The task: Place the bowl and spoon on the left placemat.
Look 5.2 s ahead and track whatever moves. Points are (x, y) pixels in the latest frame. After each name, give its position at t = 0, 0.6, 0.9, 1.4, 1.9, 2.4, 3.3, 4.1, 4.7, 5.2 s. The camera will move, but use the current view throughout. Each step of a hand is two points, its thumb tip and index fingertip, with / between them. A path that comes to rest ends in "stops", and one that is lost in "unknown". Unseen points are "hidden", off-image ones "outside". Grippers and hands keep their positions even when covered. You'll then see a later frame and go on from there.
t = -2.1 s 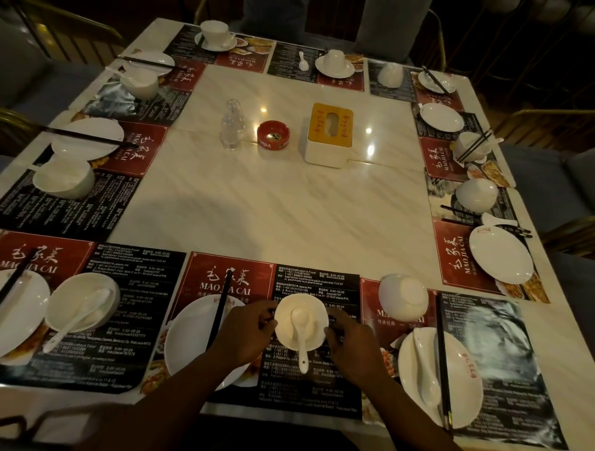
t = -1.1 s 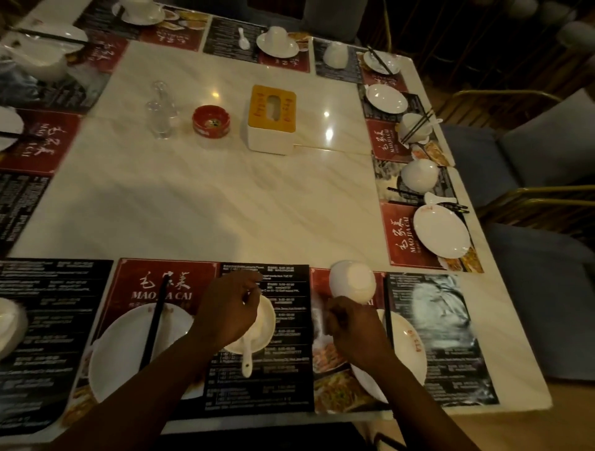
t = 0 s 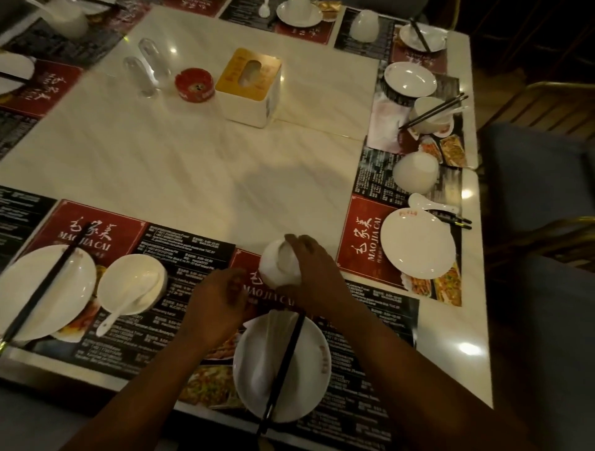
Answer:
white ceramic bowl: (280, 263) (378, 310) (378, 308) (386, 312) stops
white ceramic spoon: (266, 361) (266, 361) (266, 361) (266, 361) (275, 332) (357, 345) (380, 375) stops
white plate with red lettering: (282, 365) (282, 365) (282, 365) (282, 365) (282, 365) (282, 365) (282, 365) (276, 364) (270, 365) (258, 368)
black chopstick: (283, 366) (283, 366) (283, 366) (283, 366) (283, 366) (283, 366) (283, 366) (320, 358) (341, 363) hidden
black chopstick: (286, 367) (286, 367) (286, 367) (286, 367) (286, 367) (286, 367) (286, 367) (324, 360) (346, 364) hidden
left hand: (245, 293)/(246, 272) (272, 299)/(276, 287) (252, 320)/(257, 311) (266, 340)/(261, 332) (272, 336)/(264, 315) (325, 328)/(322, 319) (265, 316)/(268, 304) (279, 313)/(285, 300) (253, 322)/(262, 311) (226, 347)/(228, 334)
right hand: (277, 289)/(289, 234) (371, 337)/(397, 288) (368, 334)/(399, 284) (295, 351)/(299, 348) (299, 352)/(300, 351) (345, 367)/(349, 358) (317, 361)/(318, 360) (314, 354)/(314, 365) (332, 374)/(342, 370) (305, 360)/(302, 355)

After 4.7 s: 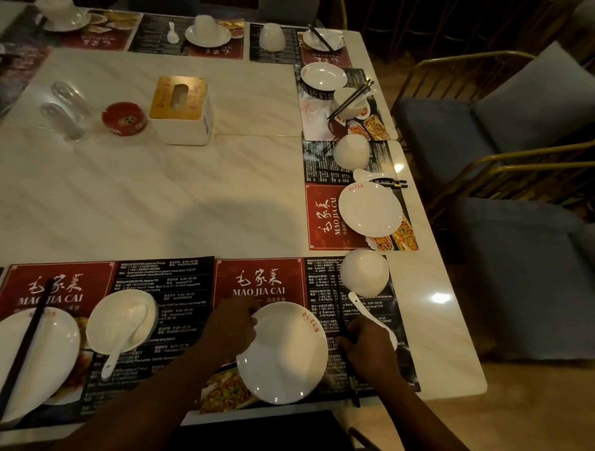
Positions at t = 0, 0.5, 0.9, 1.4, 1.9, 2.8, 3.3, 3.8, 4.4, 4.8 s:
white plate with red lettering: (282, 352) (272, 359) (267, 353) stops
black chopstick: (342, 325) hidden hidden hidden hidden (307, 332) (265, 342) (261, 341) stops
black chopstick: (346, 325) hidden hidden hidden hidden hidden hidden (330, 331) (265, 341) (264, 342)
left hand: (255, 320)/(260, 308) (236, 350)/(235, 338) (231, 331)/(235, 320) (231, 334)/(231, 323) (230, 331)/(230, 320) (283, 302)/(281, 296) (262, 301)/(264, 299) (269, 304)/(266, 301) (243, 310)/(240, 307) (240, 315)/(241, 304)
right hand: (337, 338)/(344, 332) (311, 335)/(307, 332) (301, 331)/(294, 326) (300, 326)/(295, 323) (299, 327)/(295, 326) (304, 332)/(309, 341) (294, 329)/(301, 334) (326, 331)/(323, 323) (254, 339)/(266, 342) (253, 351)/(265, 340)

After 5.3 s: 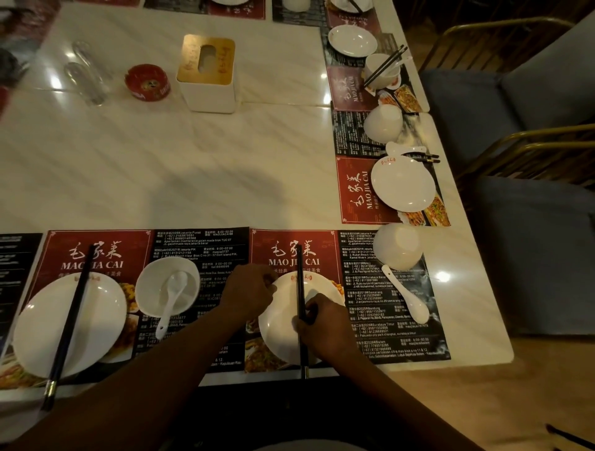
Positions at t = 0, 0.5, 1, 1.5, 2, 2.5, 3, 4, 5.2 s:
white ceramic bowl: (398, 245) (398, 245) (400, 245) (397, 237) (364, 261) (375, 285) (380, 282) (381, 279) (385, 279)
white ceramic spoon: (408, 297) (408, 297) (408, 297) (408, 297) (408, 297) (414, 308) (426, 266) (386, 295) (389, 295)
left hand: (277, 284)/(277, 274) (280, 266)/(280, 262) (350, 242)/(354, 239) (377, 258)/(384, 219) (352, 251)/(351, 232) (360, 271)/(361, 258) (370, 263)/(367, 254) (357, 269)/(356, 259) (361, 271)/(361, 256)
right hand: (295, 317)/(303, 308) (335, 296)/(340, 295) (407, 265)/(426, 231) (405, 250)/(404, 209) (402, 217)/(389, 243) (409, 283)/(409, 281) (425, 263)/(432, 268) (400, 316)/(389, 302) (409, 283)/(404, 264)

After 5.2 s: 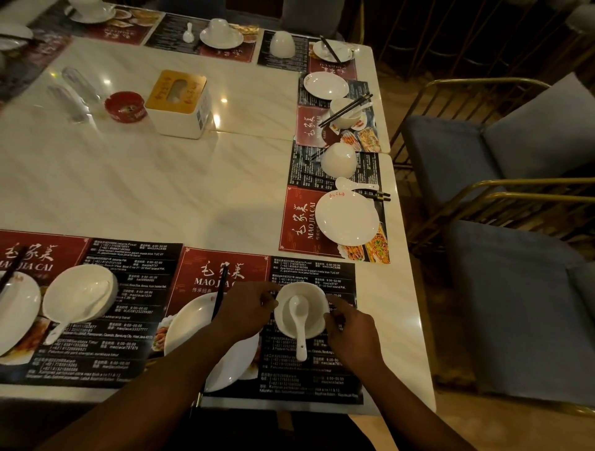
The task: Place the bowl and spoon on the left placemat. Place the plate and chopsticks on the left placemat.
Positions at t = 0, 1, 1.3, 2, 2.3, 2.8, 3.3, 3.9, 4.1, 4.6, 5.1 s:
left hand: (277, 298)/(281, 283) (233, 273)/(237, 264) (290, 267)/(294, 261) (368, 262)/(365, 253) (340, 238)/(343, 230) (315, 223)/(308, 219) (322, 235)/(314, 228) (348, 253)/(343, 251) (348, 252)/(345, 251) (347, 251)/(345, 248) (342, 244)/(337, 245)
right hand: (326, 316)/(325, 296) (338, 308)/(327, 299) (378, 310)/(364, 308) (427, 249)/(414, 246) (395, 203)/(388, 202) (365, 185)/(368, 184) (360, 203)/(357, 198) (341, 195)/(337, 196) (340, 195)/(334, 197) (340, 195)/(334, 197) (358, 177)/(359, 179)

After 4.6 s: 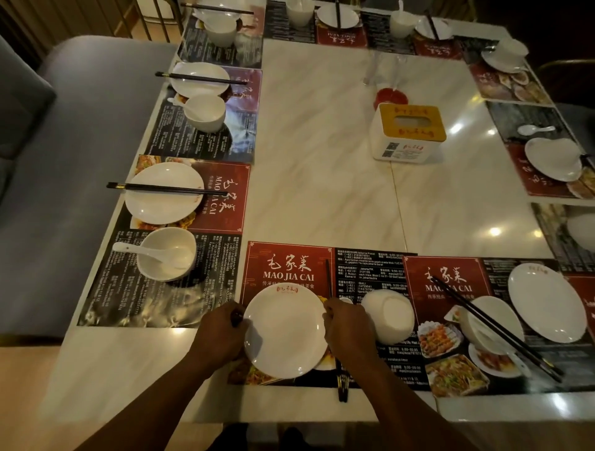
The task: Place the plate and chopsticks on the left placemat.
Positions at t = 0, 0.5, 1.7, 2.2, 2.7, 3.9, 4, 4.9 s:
white ceramic spoon: (345, 301) (348, 327) (377, 352) (383, 356) stops
black chopstick: (335, 335) (335, 335) (351, 337) (343, 336) (339, 340) (284, 317) stops
black chopstick: (339, 335) (339, 335) (339, 335) (339, 335) (338, 333) (293, 323) (292, 323) (288, 328)
left hand: (247, 318)/(248, 314) (250, 308)/(248, 301) (341, 368)/(340, 359) (345, 373)/(337, 363) (347, 372)/(330, 375) (262, 341)/(260, 332) (251, 325)/(250, 312) (248, 310)/(253, 302)
right hand: (324, 309)/(324, 303) (359, 336)/(355, 338) (400, 375)/(395, 368) (368, 375)/(365, 375) (346, 366)/(350, 373) (289, 360)/(296, 363) (286, 359)/(294, 365) (277, 334)/(289, 332)

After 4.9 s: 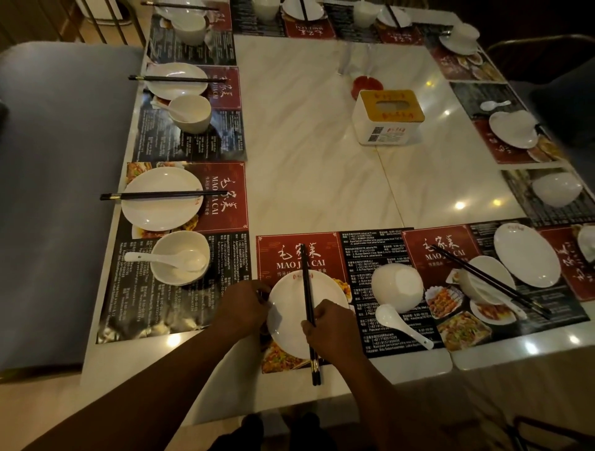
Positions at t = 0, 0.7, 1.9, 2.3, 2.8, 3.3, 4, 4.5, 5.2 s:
black chopstick: (311, 312) (311, 313) (324, 297) stops
white ceramic bowl: (397, 287) (397, 287) (395, 285) (382, 258) (371, 274) stops
left hand: (269, 301)/(272, 293) (268, 302)/(271, 293) (395, 285)/(394, 268) (381, 263)/(378, 245) (359, 262)/(361, 265) (362, 278)/(363, 263) (364, 280)/(362, 265) (263, 291)/(277, 253) (266, 298)/(271, 261)
right hand: (302, 319)/(312, 316) (302, 320)/(313, 315) (411, 306)/(394, 256) (409, 246)/(401, 243) (397, 267)/(388, 256) (394, 268)/(386, 264) (395, 267)/(385, 261) (406, 312)/(402, 280) (403, 319)/(397, 282)

